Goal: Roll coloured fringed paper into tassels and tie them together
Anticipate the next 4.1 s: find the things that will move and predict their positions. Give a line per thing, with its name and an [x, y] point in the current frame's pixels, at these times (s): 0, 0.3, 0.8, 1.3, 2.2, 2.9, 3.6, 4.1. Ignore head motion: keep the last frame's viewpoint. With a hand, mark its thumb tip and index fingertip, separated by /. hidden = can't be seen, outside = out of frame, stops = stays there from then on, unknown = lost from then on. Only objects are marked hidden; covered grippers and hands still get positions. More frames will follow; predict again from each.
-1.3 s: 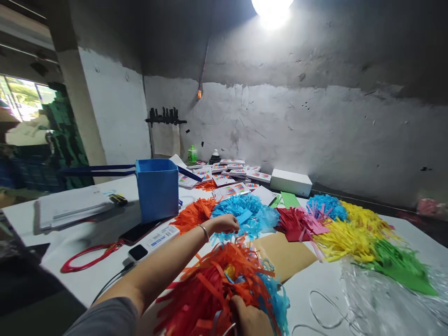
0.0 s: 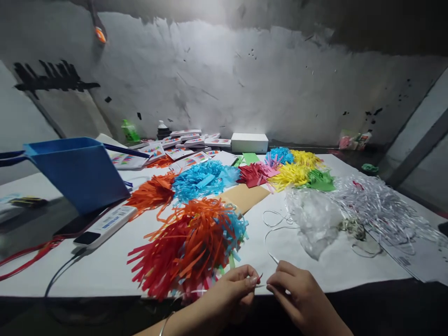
white string: [272, 238] [272, 244] [272, 252] [270, 255] [266, 253] [266, 254] [268, 257] [268, 237]
metal needle: [260, 277] [263, 283] [255, 275] [252, 268] [244, 270] [253, 281] [255, 279] hidden
left hand: [260, 278]/[255, 283] [264, 285]/[258, 296] [255, 272]/[262, 272] [251, 264]/[256, 254] [247, 258]/[246, 268] [251, 271]/[259, 274] [252, 276]/[257, 278] [251, 284]/[256, 257]
right hand: [272, 287]/[265, 297] [271, 280]/[269, 291] [268, 290]/[264, 302] [256, 290]/[255, 286] [260, 287]/[261, 302] [259, 291]/[257, 298] [281, 272]/[281, 277] unknown

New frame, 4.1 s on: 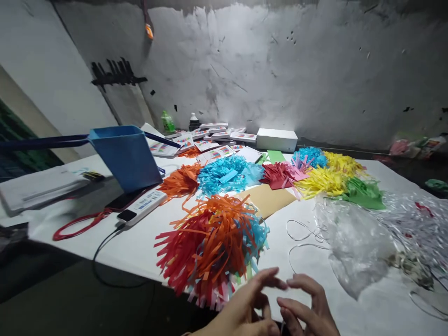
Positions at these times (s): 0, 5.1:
white string: [293, 252] [289, 268]
left hand: [277, 319]/[281, 278] [241, 189]/[240, 185]

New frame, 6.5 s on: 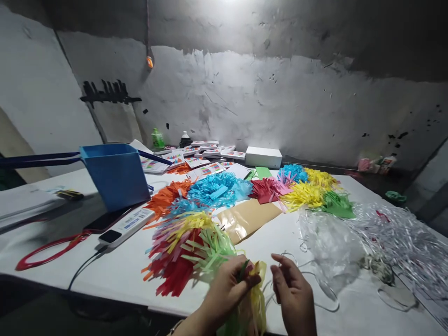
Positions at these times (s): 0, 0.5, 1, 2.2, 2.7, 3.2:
yellow, green and pink tassel bunch: [251, 301] [253, 308] [254, 308] [257, 303] [255, 310] [261, 314]
white string: [311, 280] [301, 275] hidden [296, 275] [297, 273] hidden
metal needle: [281, 261] [287, 278] hidden [264, 290] hidden hidden
left hand: [264, 274]/[246, 284] [266, 288]/[255, 294] [257, 288]/[261, 290] [269, 314]/[268, 308] [259, 284]/[263, 288] [265, 300]/[261, 308]
right hand: [271, 268]/[268, 260] [282, 288]/[277, 274] unknown

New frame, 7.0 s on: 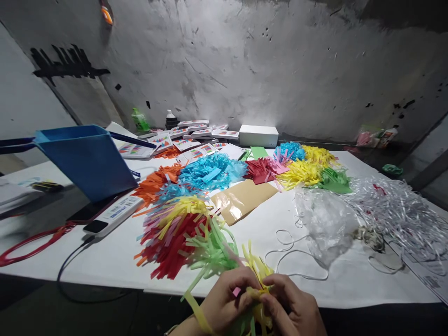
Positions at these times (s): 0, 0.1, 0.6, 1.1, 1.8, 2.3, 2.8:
yellow, green and pink tassel bunch: [255, 294] [255, 294] [257, 294] [248, 299] [250, 299] [252, 290] [251, 284]
left hand: [261, 297]/[260, 303] [262, 298]/[262, 303] [260, 278]/[267, 277] [256, 263]/[258, 270] [255, 266]/[259, 272] [251, 264]/[253, 264] [246, 267]/[253, 269]
right hand: [265, 291]/[260, 285] [262, 290]/[255, 288] [273, 278]/[264, 269] [268, 276]/[261, 276] [266, 282]/[258, 283] [266, 285]/[259, 284] [261, 282]/[256, 292]

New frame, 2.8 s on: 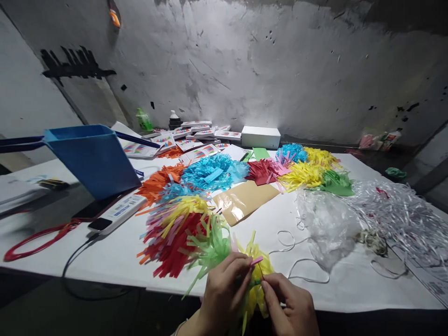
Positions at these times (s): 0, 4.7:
multicoloured bundle of paper tassels: [174, 233] [164, 235]
yellow, green and pink tassel bunch: [253, 285] [278, 203]
left hand: [248, 268]/[256, 269] [202, 237]/[205, 242]

